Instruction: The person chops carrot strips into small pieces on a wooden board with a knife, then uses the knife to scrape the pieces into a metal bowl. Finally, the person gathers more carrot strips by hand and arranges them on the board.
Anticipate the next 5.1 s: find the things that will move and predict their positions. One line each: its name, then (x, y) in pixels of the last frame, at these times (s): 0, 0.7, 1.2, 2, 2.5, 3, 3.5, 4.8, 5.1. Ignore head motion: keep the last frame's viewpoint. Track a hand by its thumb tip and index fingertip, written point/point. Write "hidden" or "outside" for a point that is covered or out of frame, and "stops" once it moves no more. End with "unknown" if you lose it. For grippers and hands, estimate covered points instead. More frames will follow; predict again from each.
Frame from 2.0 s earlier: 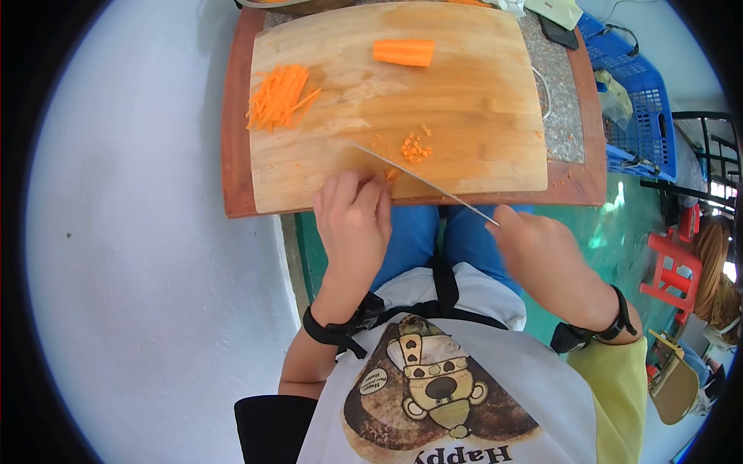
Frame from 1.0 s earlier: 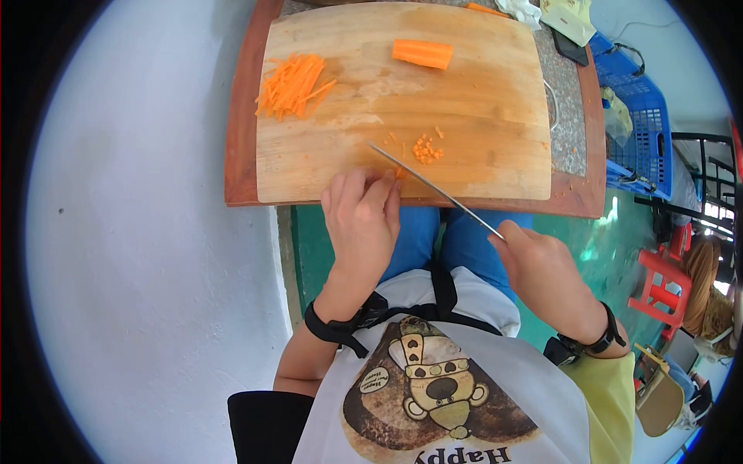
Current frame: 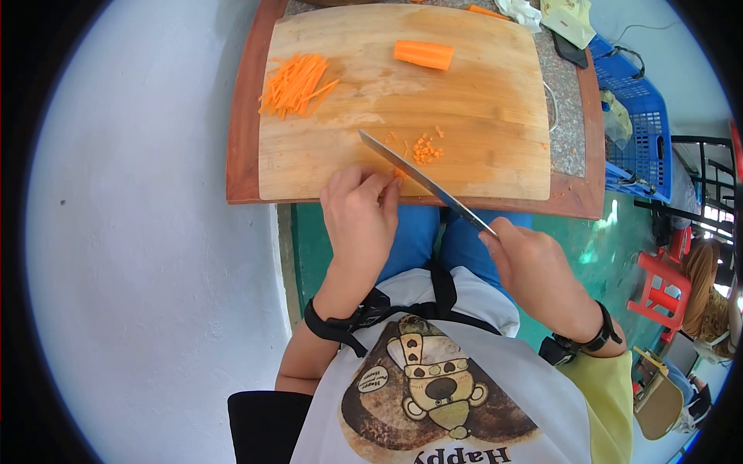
steel cleaver with black handle: (432, 188) (430, 172) (426, 185) (431, 178) (428, 184) (422, 189) (431, 179) (428, 176) (417, 189)
right hand: (486, 243)/(502, 245) (482, 232)/(500, 235) (481, 242)/(499, 248) (491, 234)/(499, 230) (487, 245)/(506, 249) (480, 245)/(487, 245) (486, 239)/(503, 245) (487, 234)/(503, 238) (480, 241)/(496, 243)

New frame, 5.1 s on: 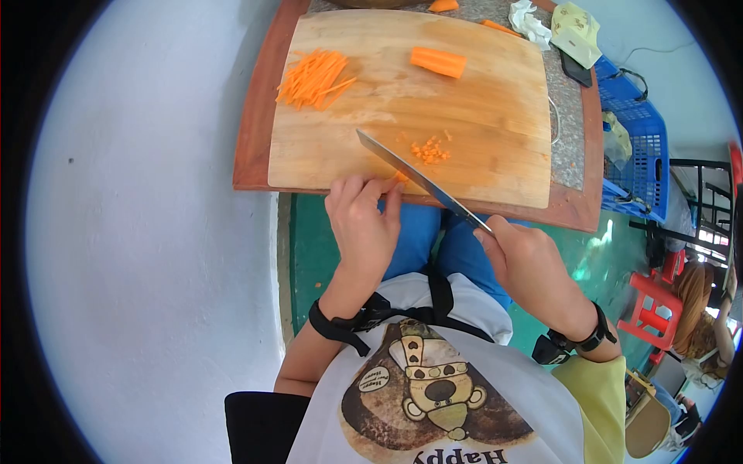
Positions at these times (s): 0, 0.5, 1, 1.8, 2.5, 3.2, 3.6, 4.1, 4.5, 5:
steel cleaver with black handle: (425, 186) (423, 187) (435, 177) (424, 193) (418, 182) (412, 181) (439, 171) (418, 188) stops
right hand: (482, 239)/(497, 242) (477, 238)/(492, 239) (487, 228)/(502, 229) (485, 241)/(488, 235) (474, 233)/(491, 236) (472, 232)/(486, 232) (489, 225)/(504, 228) (475, 241)/(492, 245) (476, 240)/(487, 240) (478, 232)/(492, 233)

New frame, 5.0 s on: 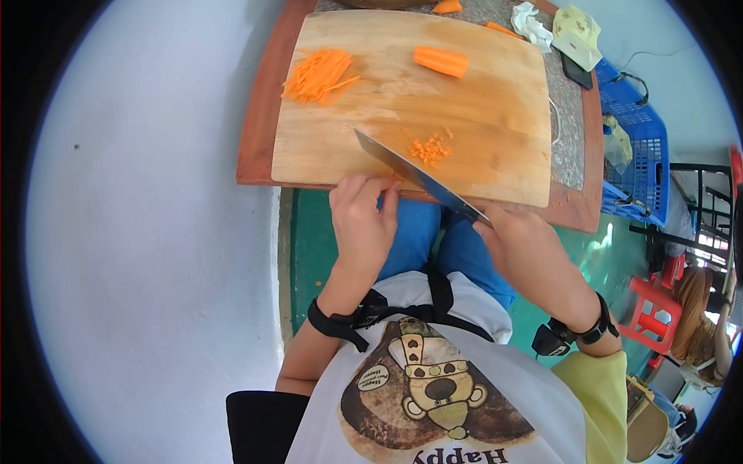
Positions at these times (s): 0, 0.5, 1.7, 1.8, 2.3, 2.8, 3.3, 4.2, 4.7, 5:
steel cleaver with black handle: (423, 181) (452, 163) (440, 172) (439, 173) (431, 174) (444, 168) (430, 171) stops
small bunch of carrot strips: (395, 179) (396, 174) (397, 163) stops
left hand: (392, 185)/(389, 184) (394, 181)/(391, 178) (389, 169)/(385, 158) (395, 172)/(390, 161) (397, 173)/(397, 167) (396, 174)/(395, 170) stops
right hand: (478, 227)/(493, 229) (506, 217)/(513, 219) (487, 233)/(506, 241) (486, 234)/(505, 242) (480, 234)/(496, 241) (487, 223)/(499, 228) (481, 231)/(497, 240) (475, 224)/(489, 231) (483, 230)/(498, 238) (478, 230)/(494, 239)

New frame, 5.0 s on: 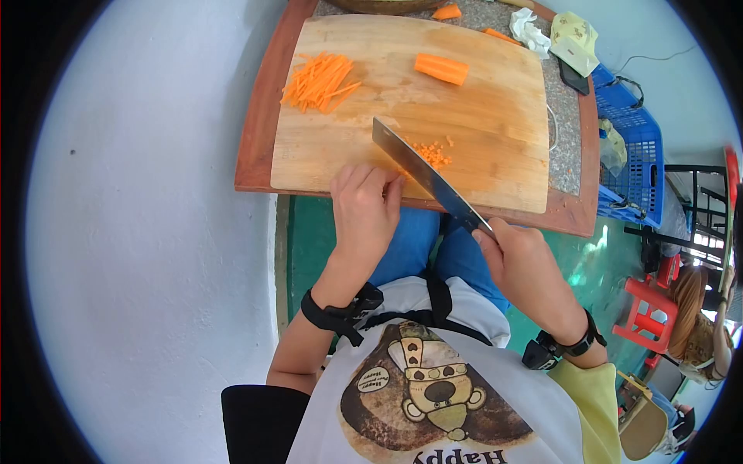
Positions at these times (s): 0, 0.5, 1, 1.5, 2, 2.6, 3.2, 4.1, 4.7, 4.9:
steel cleaver with black handle: (430, 179) (427, 180) (425, 181) (424, 188) (438, 190) (440, 189) (439, 182) (467, 151) (421, 184) (414, 183)
right hand: (479, 238)/(495, 246) (478, 237)/(496, 245) (477, 239)/(495, 246) (472, 241)/(487, 246) (488, 244)/(501, 248) (489, 240)/(504, 249) (488, 236)/(504, 245) (510, 208)/(520, 220) (465, 228)/(478, 237) (460, 229)/(475, 238)

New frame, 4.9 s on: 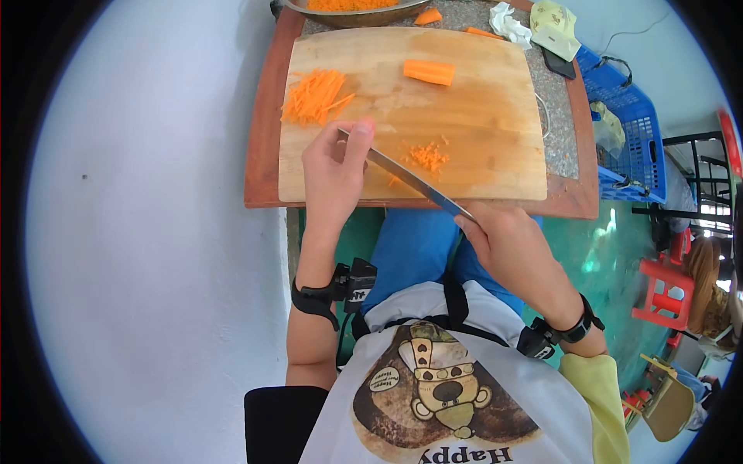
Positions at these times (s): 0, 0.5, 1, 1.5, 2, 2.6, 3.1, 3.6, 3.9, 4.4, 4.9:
steel cleaver with black handle: (413, 181) (403, 177) (406, 166) (412, 172) (407, 174) (389, 158) (386, 172) (390, 170) (386, 171) (380, 176) (367, 171)
left hand: (364, 122)/(371, 132) (351, 122)/(361, 141) (346, 103)/(352, 126) (372, 114)/(370, 136) (375, 118)/(374, 138) (346, 103)/(347, 127) (337, 120)/(342, 144) (348, 114)/(350, 139) (346, 118)/(346, 141) (332, 125)/(338, 148) (307, 129)/(318, 149)
right hand: (462, 221)/(478, 229) (452, 219)/(464, 222) (458, 217)/(467, 217) (464, 217)/(480, 224) (461, 221)/(478, 227) (441, 202)/(455, 206) (447, 214)/(465, 217) (446, 213)/(462, 218) (442, 215)/(459, 220) (441, 213)/(453, 215) (432, 203)/(448, 204)

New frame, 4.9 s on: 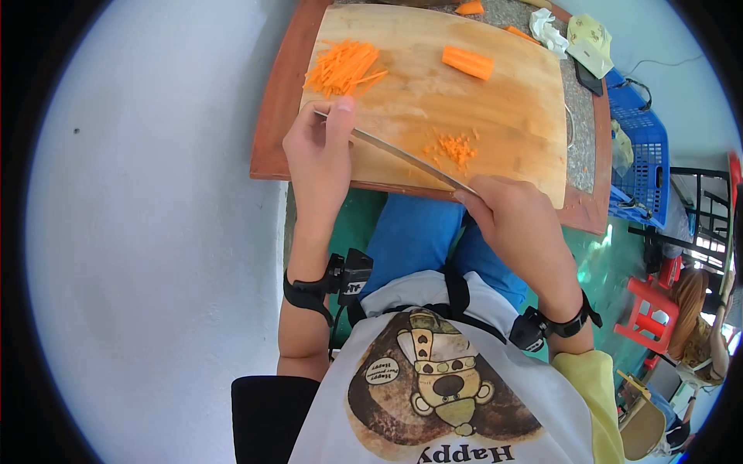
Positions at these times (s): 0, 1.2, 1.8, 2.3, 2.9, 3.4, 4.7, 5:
steel cleaver with black handle: (402, 155) (400, 162) (400, 164) (401, 170) (401, 173) (493, 123) (520, 176) (529, 181)
pile of diced carrot: (456, 148) (456, 148) (456, 148) (456, 148) (456, 148) (456, 148) (477, 140) (472, 143)
left hand: (342, 99)/(348, 123) (341, 109)/(347, 133) (341, 110)/(346, 138) (340, 115)/(348, 140) (339, 122)/(347, 146) (361, 139)/(359, 128) (391, 95)/(375, 89) (492, 171)/(492, 78)
right hand: (464, 198)/(479, 202) (458, 201)/(476, 207) (460, 202)/(477, 208) (462, 205)/(479, 211) (461, 208)/(478, 213) (532, 180)/(542, 191) (557, 210)/(559, 200) (568, 207)/(570, 188)

